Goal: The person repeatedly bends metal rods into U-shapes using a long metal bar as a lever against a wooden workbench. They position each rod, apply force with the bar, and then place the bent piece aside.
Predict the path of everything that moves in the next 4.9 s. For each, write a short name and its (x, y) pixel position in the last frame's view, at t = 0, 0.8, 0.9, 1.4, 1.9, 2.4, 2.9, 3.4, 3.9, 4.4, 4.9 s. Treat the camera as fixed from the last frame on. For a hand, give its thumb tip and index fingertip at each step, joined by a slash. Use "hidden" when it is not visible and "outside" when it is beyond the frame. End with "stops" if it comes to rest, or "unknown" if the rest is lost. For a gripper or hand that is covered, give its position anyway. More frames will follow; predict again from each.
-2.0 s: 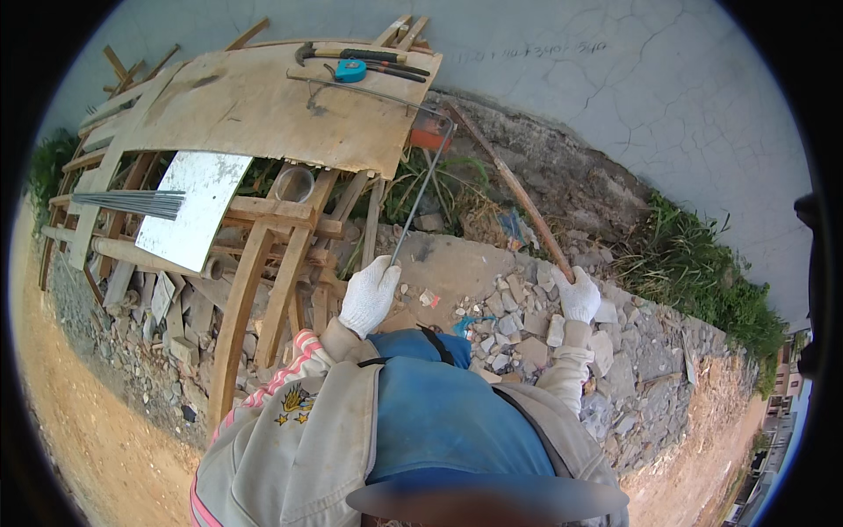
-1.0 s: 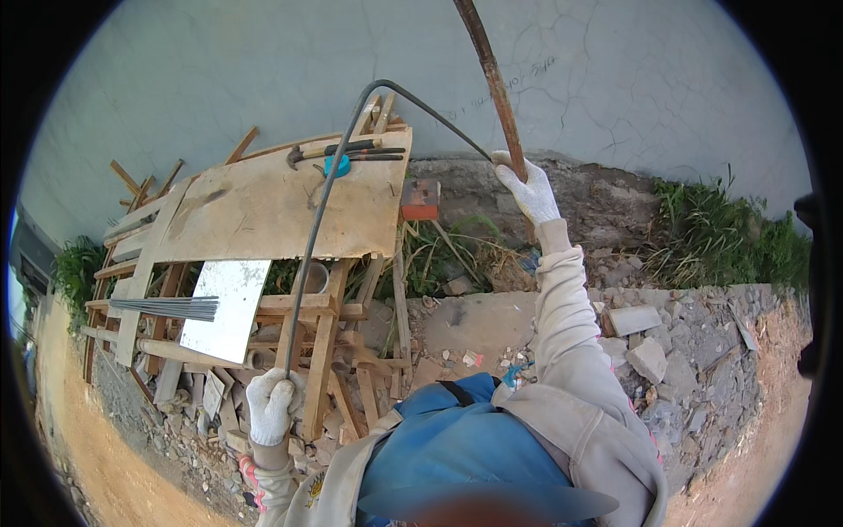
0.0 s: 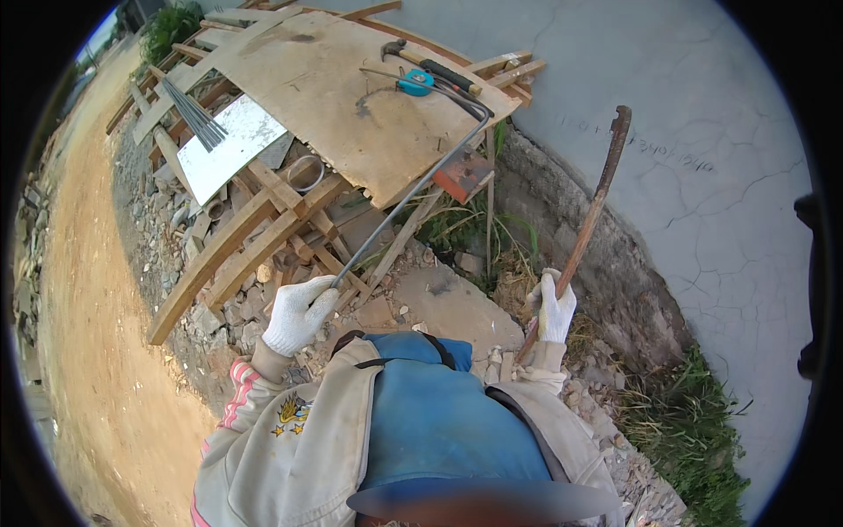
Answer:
bent steel rod: (485, 119) (469, 173) (469, 173) (470, 174) (472, 176) (464, 173) (464, 176) (458, 176) (448, 179) (445, 177) (456, 115)
rusty metal bending bar: (589, 221) (570, 247) (570, 245) (560, 247) (545, 255) (504, 274) (504, 288) (498, 278) (488, 276) (495, 270) (559, 258)
left hand: (335, 295)/(335, 282) (326, 297)/(322, 285) (323, 289)/(320, 276) (324, 289)/(321, 278) (320, 284)/(317, 275) (323, 283)/(326, 275) (329, 285)/(335, 279) (326, 274)/(337, 266) (328, 258)/(342, 254) (332, 272)/(341, 266) (323, 270)/(330, 254)
right hand: (547, 275)/(545, 272) (537, 294)/(536, 292) (537, 294)/(535, 291) (527, 298)/(526, 295) (535, 319)/(535, 320) (511, 347)/(510, 357) (504, 349)/(502, 364) (493, 343)/(496, 354) (480, 335)/(486, 343) (486, 337)/(498, 355) (468, 299)/(474, 308)

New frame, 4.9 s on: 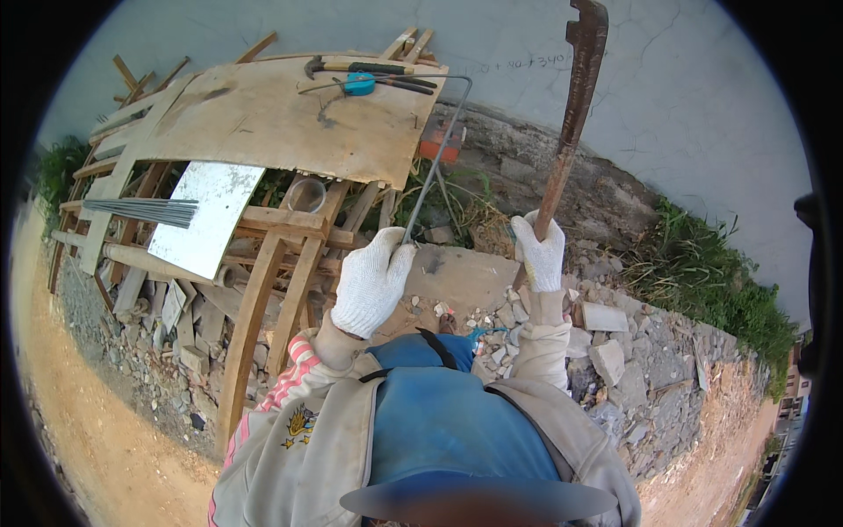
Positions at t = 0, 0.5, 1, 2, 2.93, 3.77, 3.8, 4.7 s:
bent steel rod: (468, 80) outside outside (418, 127) stops
rusty metal bending bar: (564, 158) (539, 71) (503, 56) (512, 138) (535, 133) (515, 146) stops
left hand: (405, 251)/(399, 238) (179, 385)/(182, 357) (234, 336)/(244, 318) (350, 263)/(340, 260) (409, 137)/(398, 137) stops
right hand: (516, 221)/(521, 228) (480, 123)/(477, 121) (496, 111)/(493, 115) (534, 183)/(537, 186) (560, 182)/(566, 181) (548, 148)/(559, 138) (546, 145)/(557, 134) (536, 139)/(543, 131)

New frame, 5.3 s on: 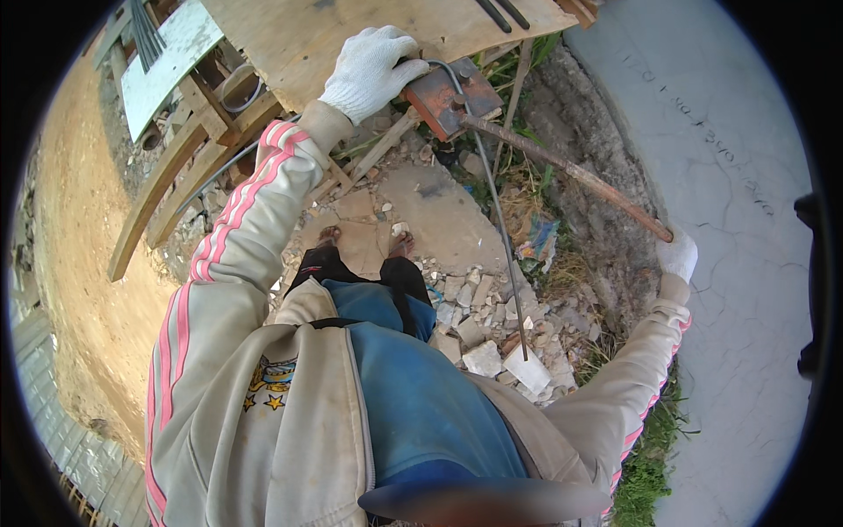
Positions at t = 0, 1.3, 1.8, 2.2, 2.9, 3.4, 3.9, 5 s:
bent steel rod: (445, 66) (461, 68) (465, 70) (451, 81) (438, 69) (443, 70) (431, 72) (405, 79)
rusty metal bending bar: (573, 170) (591, 201) (578, 220) (551, 236) (529, 253) (524, 254) (481, 262) (441, 263)
left hand: (425, 67)/(411, 57) (434, 62)/(426, 53) (439, 62)/(432, 53) (432, 84)/(426, 68) (339, 243)/(323, 260) (336, 248)/(326, 254) (300, 200)/(310, 190) (324, 169)/(326, 155)
right hand: (658, 228)/(666, 230) (653, 311)/(659, 315) (617, 348)/(622, 352) (559, 369)/(565, 375) (505, 376)/(511, 387) (495, 370)/(505, 390) (431, 376)/(437, 397) (389, 362)/(408, 380)

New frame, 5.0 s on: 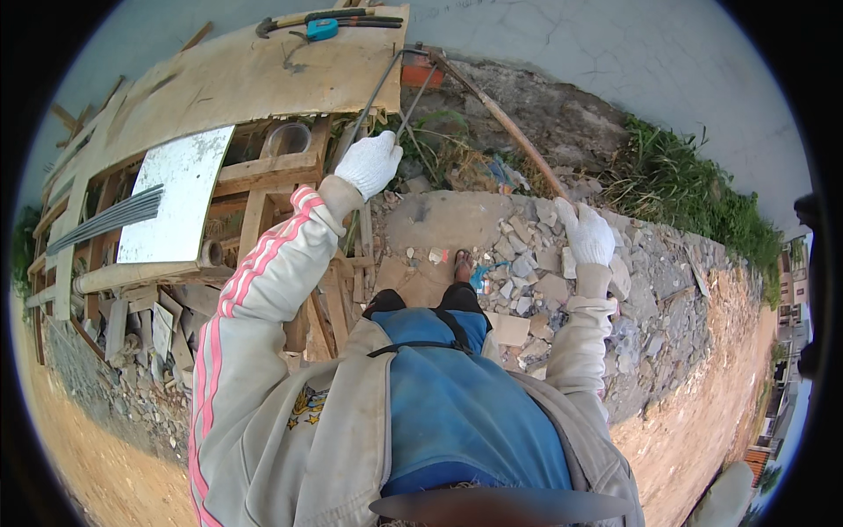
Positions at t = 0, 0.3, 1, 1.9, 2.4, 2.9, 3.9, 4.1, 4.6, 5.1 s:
bent steel rod: (408, 51) (408, 50) (420, 38) (368, 34) (369, 55) (361, 60) (371, 83) stops
rusty metal bending bar: (507, 125) (504, 126) (508, 88) (466, 24) (419, 35) (409, 35) (499, 77) (494, 68) (481, 56) (482, 67)
left hand: (399, 147)/(386, 148) (394, 143)/(381, 145) (425, 124)/(415, 135) (426, 94)/(426, 104) (435, 85)/(428, 95) (340, 54)/(306, 55) (350, 60)/(299, 53) stops
right hand: (558, 202)/(575, 218) (553, 204)/(570, 221) (521, 185)/(529, 194) (484, 90)/(483, 95) (462, 73)/(467, 78) (437, 67)/(443, 74) (527, 81)/(537, 76) (518, 67)/(526, 62) (498, 49)/(502, 43) (511, 56)/(515, 49)

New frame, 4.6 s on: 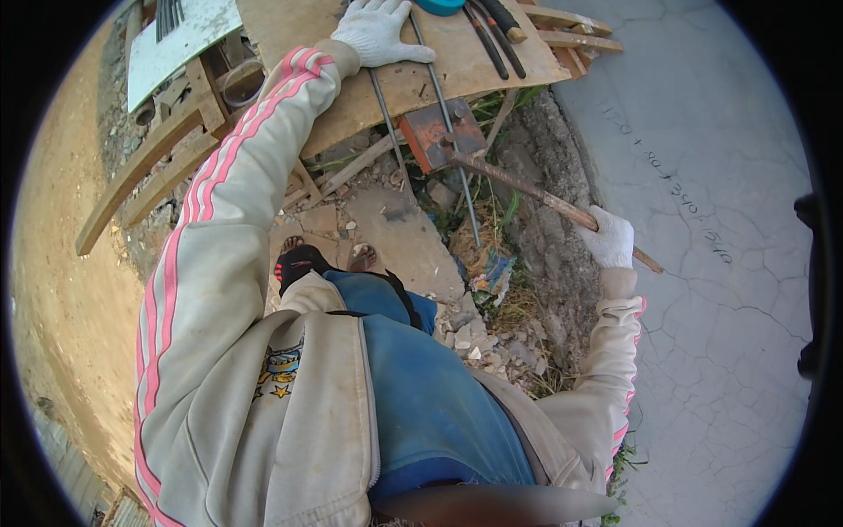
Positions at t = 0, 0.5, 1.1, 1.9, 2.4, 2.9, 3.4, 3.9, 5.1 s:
bent steel rod: (419, 103) (416, 95) (413, 95) (424, 94) (439, 90) (442, 92) (437, 88) (438, 88) (424, 81)
rusty metal bending bar: (556, 204) (546, 211) (534, 211) (487, 263) (483, 275) (465, 283) (455, 280) (441, 291) (493, 275)
left hand: (433, 52)/outside (431, 48)/outside (434, 47)/outside (438, 52)/outside (451, 50)/outside (448, 51)/outside (442, 48)/outside (446, 52)/outside (433, 50)/(438, 23)
right hand: (577, 223)/(591, 224) (580, 242)/(595, 243) (607, 273)/(612, 282) (483, 377)/(489, 389) (443, 395)/(449, 405) (424, 397)/(433, 406) (417, 401)/(428, 408) (392, 419)/(400, 416) (378, 365)/(378, 373)

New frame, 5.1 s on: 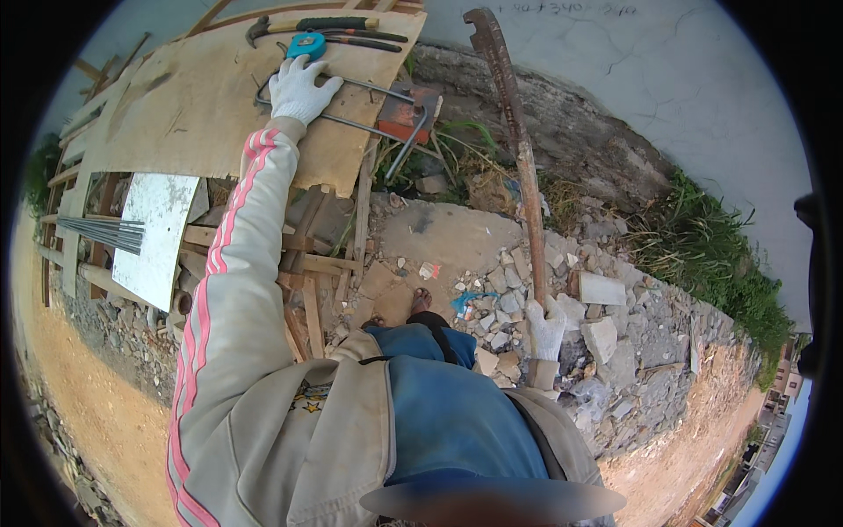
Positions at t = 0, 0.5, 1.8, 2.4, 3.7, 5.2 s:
rusty metal bending bar: (526, 165) (451, 105) (467, 77) (461, 73) (515, 140) (507, 97)
left hand: (337, 82)/(319, 66) (328, 86)/(323, 73) (313, 118)/(312, 113) (339, 96)/(304, 79) (351, 86)/(293, 76) unknown
right hand: (524, 300)/(529, 307) (443, 156)/(443, 173) (449, 114)/(452, 115) (452, 122)/(455, 123) (552, 154)/(556, 154) (525, 96)/(539, 87)

